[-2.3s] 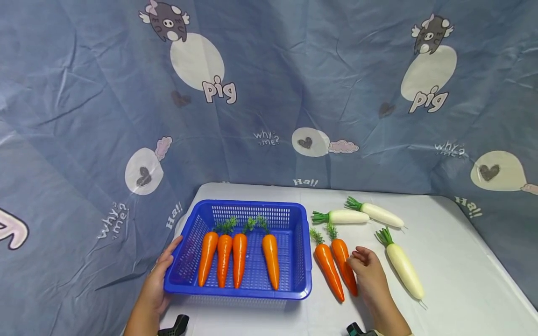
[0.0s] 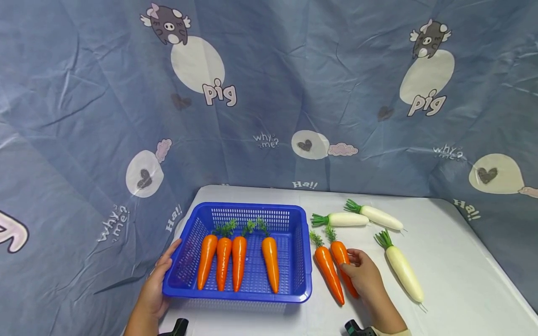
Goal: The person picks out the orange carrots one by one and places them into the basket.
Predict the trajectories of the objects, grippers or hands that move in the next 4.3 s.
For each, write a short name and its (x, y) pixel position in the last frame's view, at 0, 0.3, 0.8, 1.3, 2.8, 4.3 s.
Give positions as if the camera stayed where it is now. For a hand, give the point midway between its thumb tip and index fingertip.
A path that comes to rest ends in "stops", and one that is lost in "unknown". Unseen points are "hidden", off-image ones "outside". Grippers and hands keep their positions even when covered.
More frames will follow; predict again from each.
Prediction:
orange carrot: (344, 266) (345, 266) (347, 265) (346, 264) (340, 260) (329, 258)
right hand: (338, 258) (339, 257) (340, 255) (341, 254) (336, 249) (324, 247)

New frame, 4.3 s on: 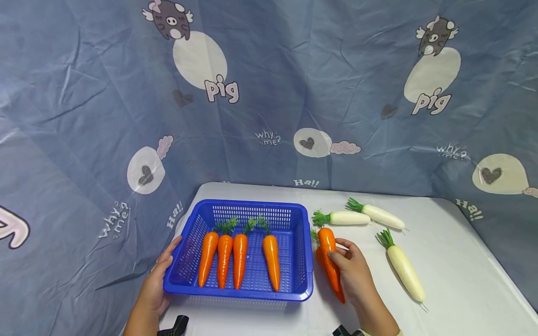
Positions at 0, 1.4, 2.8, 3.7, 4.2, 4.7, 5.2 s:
orange carrot: (330, 257) (316, 258) (302, 252) (288, 250) (281, 248) (274, 246) (268, 246)
right hand: (325, 245) (311, 246) (299, 240) (286, 237) (279, 235) (272, 233) (266, 234)

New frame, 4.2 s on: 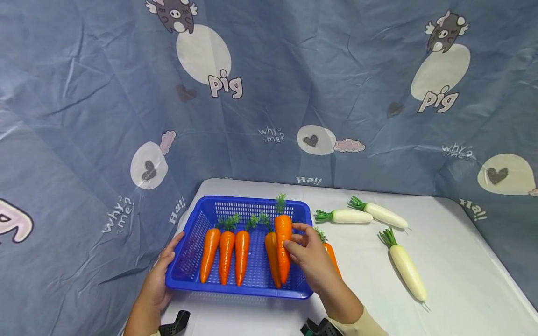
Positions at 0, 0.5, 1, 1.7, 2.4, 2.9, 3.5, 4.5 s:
orange carrot: (283, 246) (276, 244) (270, 244) (269, 246) (266, 246) (260, 259) stops
right hand: (282, 233) (274, 230) (268, 231) (266, 233) (268, 234) (267, 236) (267, 235) (271, 231)

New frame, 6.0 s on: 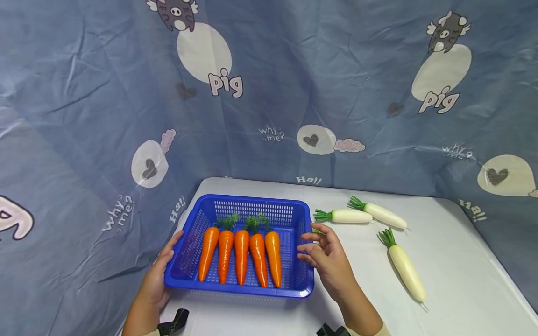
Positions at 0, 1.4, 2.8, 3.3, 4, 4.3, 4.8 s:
right hand: (302, 235) (323, 243) (331, 257) (327, 261) stops

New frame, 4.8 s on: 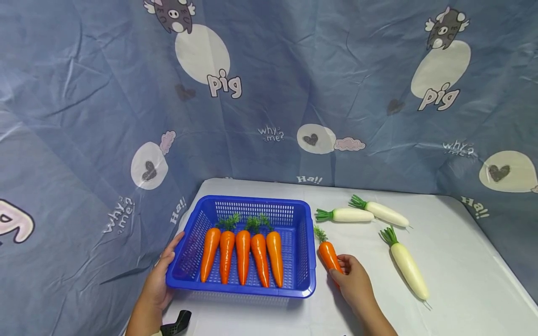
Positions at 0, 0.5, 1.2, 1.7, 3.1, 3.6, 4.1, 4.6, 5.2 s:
orange carrot: (333, 267) (333, 267) (337, 264) (339, 262) (336, 259) (332, 256) (326, 254) (325, 253) (318, 251)
right hand: (328, 264) (329, 264) (332, 260) (334, 259) (331, 256) (328, 254) (322, 252) (320, 251) (314, 248)

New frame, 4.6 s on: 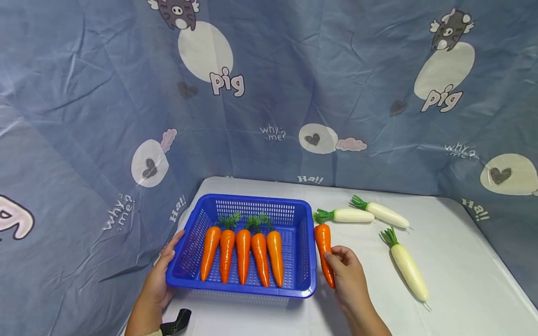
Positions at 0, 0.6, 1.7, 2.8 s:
orange carrot: (325, 253) (319, 251) (306, 241) (299, 238)
right hand: (321, 251) (315, 248) (303, 240) (299, 236)

